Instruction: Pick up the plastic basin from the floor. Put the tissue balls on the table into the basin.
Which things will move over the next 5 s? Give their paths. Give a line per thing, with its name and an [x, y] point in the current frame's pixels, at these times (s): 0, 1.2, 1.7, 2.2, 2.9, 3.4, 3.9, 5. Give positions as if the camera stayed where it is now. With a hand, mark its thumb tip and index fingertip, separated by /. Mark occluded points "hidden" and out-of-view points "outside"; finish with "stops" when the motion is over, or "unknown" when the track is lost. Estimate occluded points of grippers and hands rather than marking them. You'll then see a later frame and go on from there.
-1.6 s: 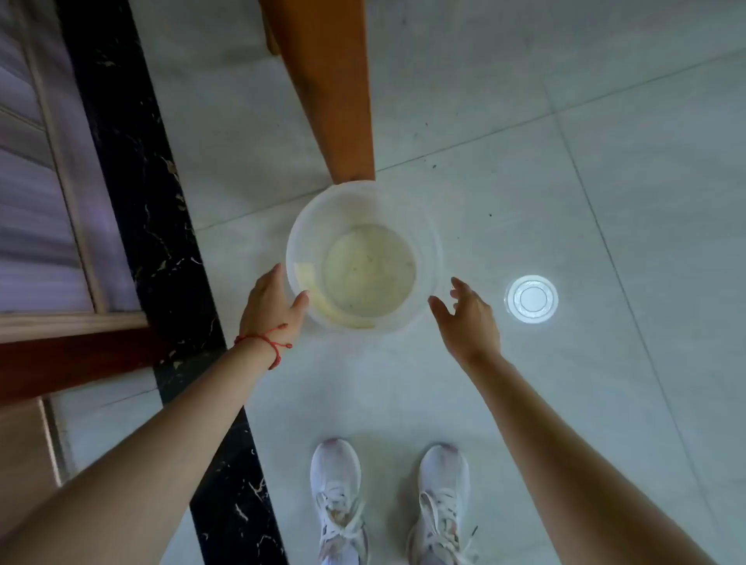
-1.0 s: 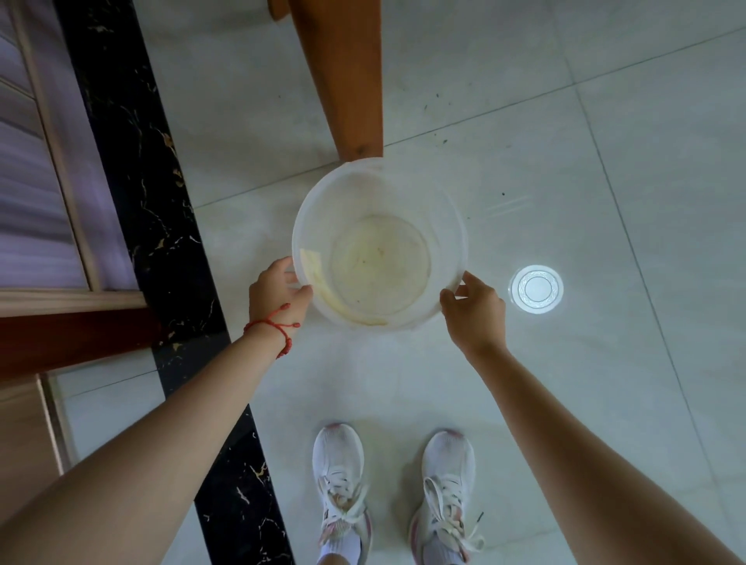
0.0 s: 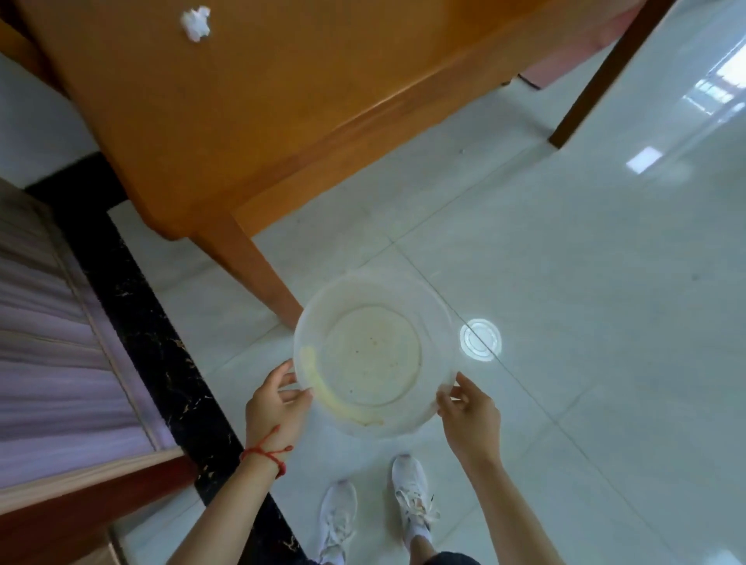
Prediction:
translucent plastic basin: [375, 353] [579, 335] [655, 215] [629, 133] [635, 91] [602, 93] [574, 101] [574, 99]
left hand: [311, 385]/[298, 358] [481, 338]/[458, 289] [575, 231]/[536, 201] [560, 153]/[524, 150] [604, 138]/[579, 143] [565, 126]/[540, 131] [545, 133]/[529, 133] [555, 133]/[532, 136]
right hand: [444, 389]/[434, 375] [686, 428]/[665, 407] outside/[743, 256] [732, 145]/[708, 141] [719, 60]/[691, 58] [670, 53]/[644, 54] [630, 6]/[613, 6] outside

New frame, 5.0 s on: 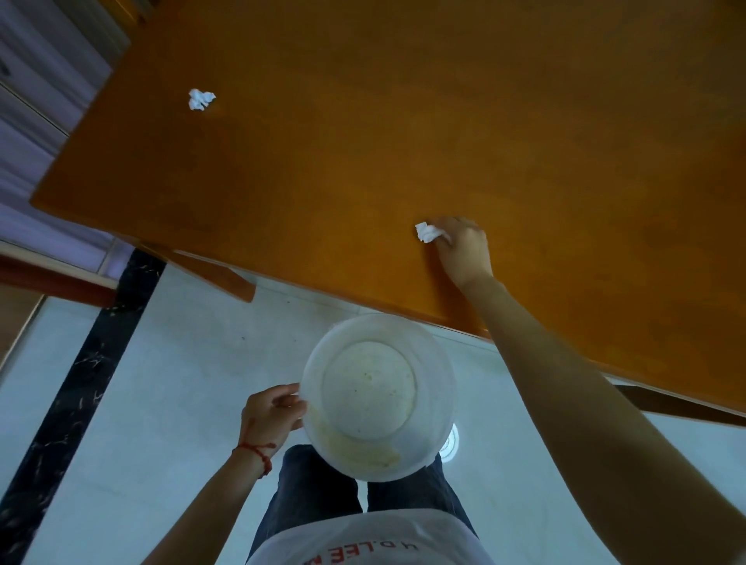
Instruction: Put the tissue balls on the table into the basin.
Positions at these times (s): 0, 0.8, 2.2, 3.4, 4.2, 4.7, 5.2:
translucent plastic basin: [377, 396] [377, 402] outside outside outside outside outside
crumpled white tissue ball: [431, 233] [339, 403] outside outside outside outside outside
left hand: [305, 401]/[306, 383] [308, 398]/[311, 381] outside/[441, 555] outside outside outside outside
right hand: [445, 233]/[434, 221] [405, 404]/[427, 373] outside outside outside outside outside

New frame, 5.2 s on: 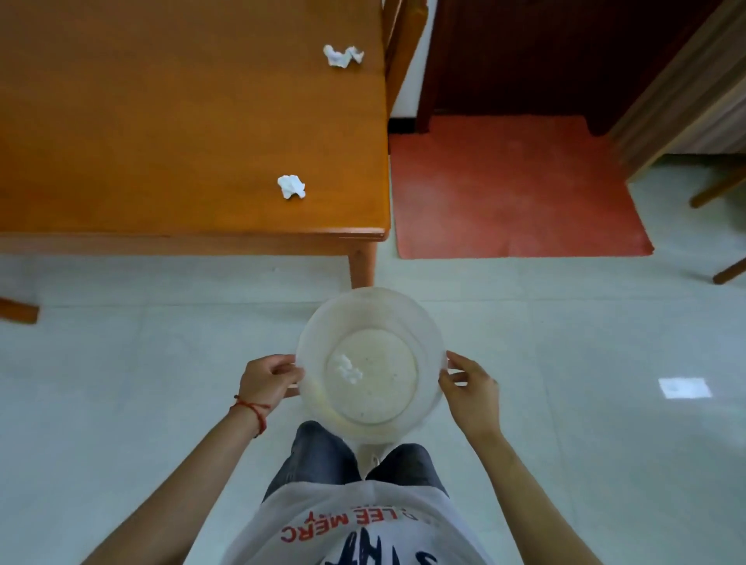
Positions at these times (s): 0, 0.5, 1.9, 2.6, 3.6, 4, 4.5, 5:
translucent plastic basin: [371, 367] [307, 332] [299, 300] [299, 303] [376, 353] [466, 402] [558, 416] [588, 283]
crumpled white tissue ball: [349, 369] [284, 339] [277, 308] [280, 310] [352, 344] [444, 385] [535, 398] [569, 273]
crumpled white tissue ball: [291, 186] [291, 186] [290, 185] [296, 231] [371, 323] [464, 366] [551, 383] [579, 262]
left hand: [303, 372]/[301, 360] [242, 347]/[241, 336] [235, 326]/[236, 313] [240, 328]/[240, 317] [310, 336]/[316, 326] [404, 364]/[406, 349] [497, 364]/[496, 348] [526, 255]/[525, 248]
right hand: [443, 372]/[442, 354] [373, 322]/[369, 308] [276, 180]/[285, 162] [283, 226]/[281, 220] [441, 372]/[447, 359] [539, 451]/[545, 436] [640, 472]/[641, 461] [665, 310]/[667, 304]

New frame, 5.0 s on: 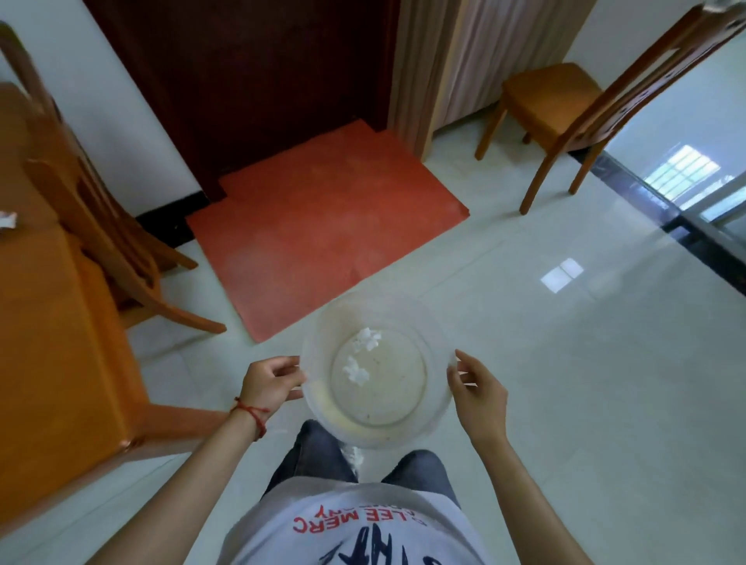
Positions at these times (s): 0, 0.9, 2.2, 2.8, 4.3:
translucent plastic basin: [378, 372] [309, 231] [194, 189] [169, 244] [163, 250]
crumpled white tissue ball: [356, 372] [294, 244] [194, 202] [178, 258] [174, 263]
crumpled white tissue ball: [367, 340] [287, 222] [169, 196] [147, 257] [140, 265]
elongated crumpled white tissue: [7, 220] [7, 220] [7, 220] [7, 220] outside
left hand: [306, 375]/[306, 361] [265, 268]/[256, 265] [192, 234]/[187, 242] [183, 290]/[178, 300] [176, 289]/[173, 301]
right hand: [451, 367]/[452, 353] [352, 200]/[344, 194] [198, 146]/[182, 147] [157, 197]/[141, 202] outside

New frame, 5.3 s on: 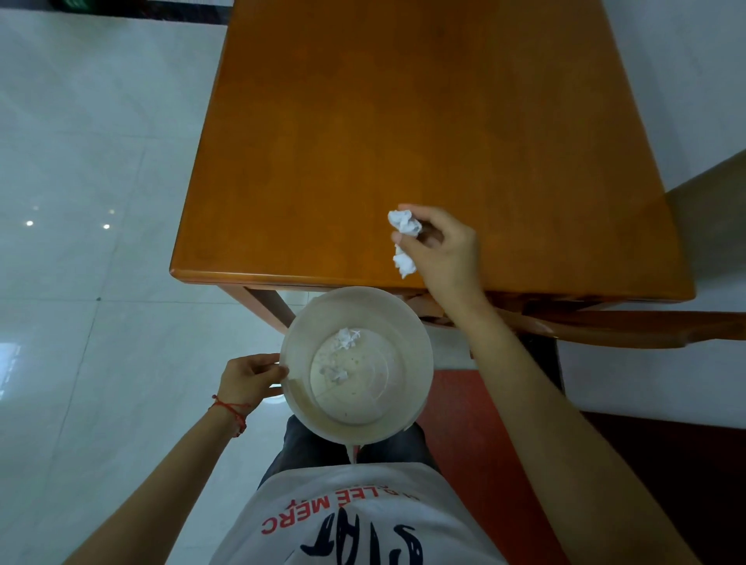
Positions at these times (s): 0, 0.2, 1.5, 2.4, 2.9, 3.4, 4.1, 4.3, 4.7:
translucent plastic basin: [357, 367] [354, 368] [232, 407] outside outside outside outside [14, 51] outside
crumpled white tissue ball: [335, 373] [333, 374] [204, 433] outside outside outside outside outside outside
crumpled white tissue ball: [347, 339] [344, 341] [204, 392] outside outside outside outside [1, 33] outside
elongated crumpled white tissue: [403, 239] [371, 312] [272, 382] [56, 410] outside outside [59, 117] [71, 77] [89, 6]
left hand: [285, 368]/[285, 357] [282, 370]/[283, 359] [162, 463]/[157, 450] outside outside outside outside outside outside
right hand: [395, 238]/[399, 205] [360, 314]/[365, 278] [296, 369]/[292, 349] [40, 375]/[37, 361] outside outside [54, 83]/[69, 78] [69, 38]/[81, 34] outside

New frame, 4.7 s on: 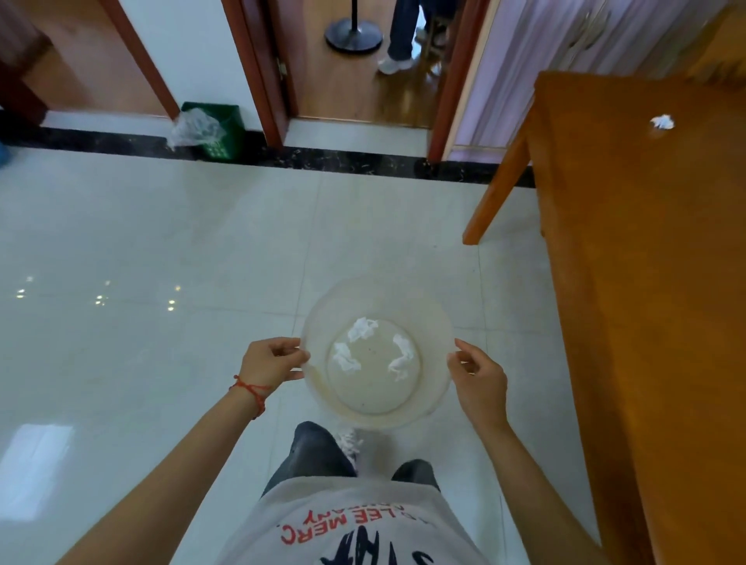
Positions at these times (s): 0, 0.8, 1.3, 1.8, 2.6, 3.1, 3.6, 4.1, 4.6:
translucent plastic basin: [377, 354] [422, 168] [423, 102] [444, 59] [506, 31] [541, 22] [587, 36] [605, 49] [609, 56]
crumpled white tissue ball: [345, 358] [399, 169] [401, 101] [426, 56] [493, 24] [533, 14] [583, 27] [604, 40] [613, 48]
crumpled white tissue ball: [362, 328] [413, 152] [416, 89] [441, 48] [511, 22] [551, 15] [600, 30] [620, 47] [626, 56]
elongated crumpled white tissue: [403, 356] [442, 167] [437, 105] [458, 63] [515, 39] [543, 29] [586, 42] [599, 54] [600, 58]
left hand: [308, 355]/[304, 343] [372, 165]/[368, 165] [381, 93]/[379, 93] [407, 46]/[407, 48] [481, 12]/[483, 17] [529, 1]/[533, 6] [579, 15]/[581, 21] [606, 29]/[609, 37] [622, 38]/[625, 48]
right hand: [451, 353]/[454, 338] [478, 166]/[480, 162] [469, 109]/[471, 111] [485, 66]/[488, 70] [535, 46]/[542, 51] [558, 39]/[564, 47] [602, 51]/[607, 60] [606, 64]/[609, 74] [601, 67]/[603, 77]

